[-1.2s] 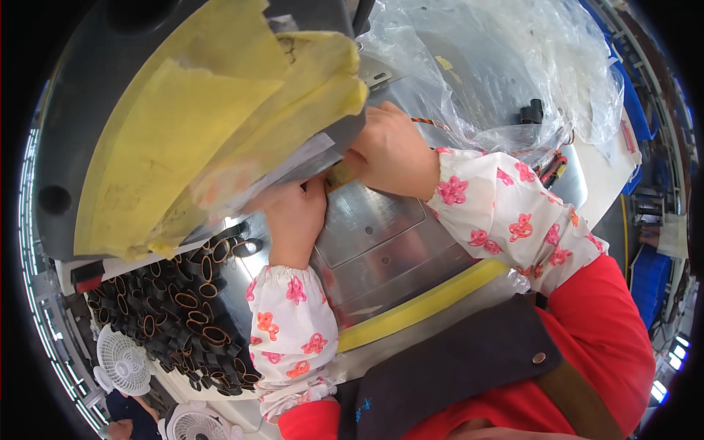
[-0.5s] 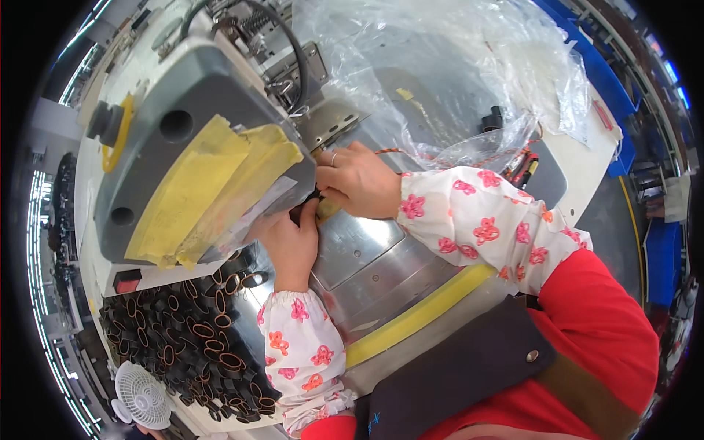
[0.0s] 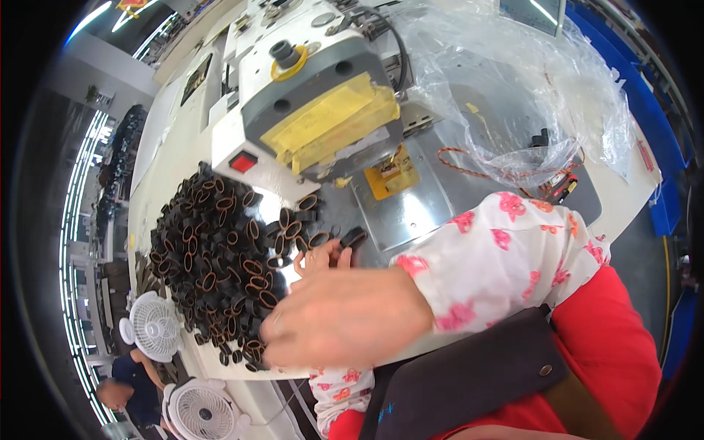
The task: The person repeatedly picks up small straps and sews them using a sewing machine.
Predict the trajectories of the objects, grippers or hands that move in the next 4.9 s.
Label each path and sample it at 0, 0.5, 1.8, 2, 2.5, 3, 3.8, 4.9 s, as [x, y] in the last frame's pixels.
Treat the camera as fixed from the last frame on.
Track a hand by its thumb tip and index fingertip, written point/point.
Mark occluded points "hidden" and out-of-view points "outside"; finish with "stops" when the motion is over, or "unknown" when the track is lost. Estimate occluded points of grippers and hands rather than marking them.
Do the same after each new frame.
black strap loop: [352, 236] [357, 212] stops
black strap loop: [538, 141] [538, 141] [538, 141] [538, 141] [514, 138] [434, 170] [415, 194] [420, 185]
left hand: [350, 253]/[341, 239] [344, 242]/[340, 236] [221, 291]/[239, 243] [208, 302]/[230, 239] [217, 277]/[236, 228] [340, 210]/[323, 192] [328, 195]/[307, 180] [373, 196]/[366, 179]
right hand: [323, 354]/[308, 341] outside [566, 113]/[570, 92] [521, 129]/[516, 114] [515, 134]/[509, 122] [447, 160]/[434, 153] [425, 185]/[409, 181] [429, 173]/[416, 163]

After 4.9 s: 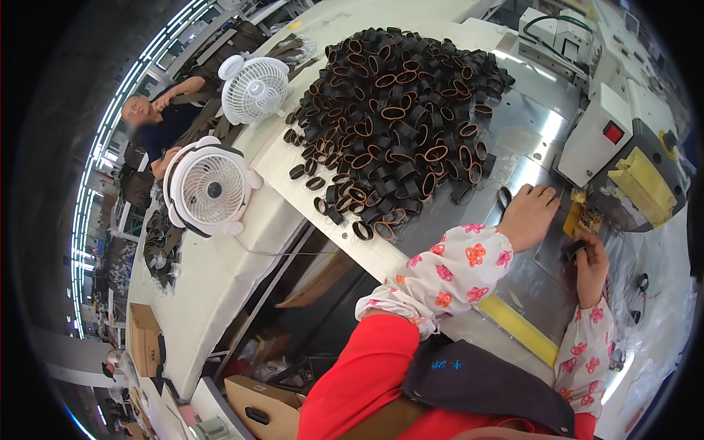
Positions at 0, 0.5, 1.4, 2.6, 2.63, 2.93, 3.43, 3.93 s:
black strap loop: [573, 249] [570, 245] [569, 242] [574, 231] [574, 231] [575, 223] [568, 233] [569, 227]
left hand: [546, 215]/[555, 200] [544, 205]/[552, 191] [573, 220]/[571, 214] [565, 226]/[564, 223] [566, 227]/[565, 224] [561, 229]/[560, 223] [559, 230]/[565, 218] [560, 231]/[561, 217]
right hand: [579, 248]/[581, 233] [579, 247]/[579, 234] [572, 244]/[571, 232] [583, 226]/[579, 226] [584, 225]/[580, 225] [576, 232]/[584, 221] [565, 240]/[581, 219] [570, 239]/[580, 230]

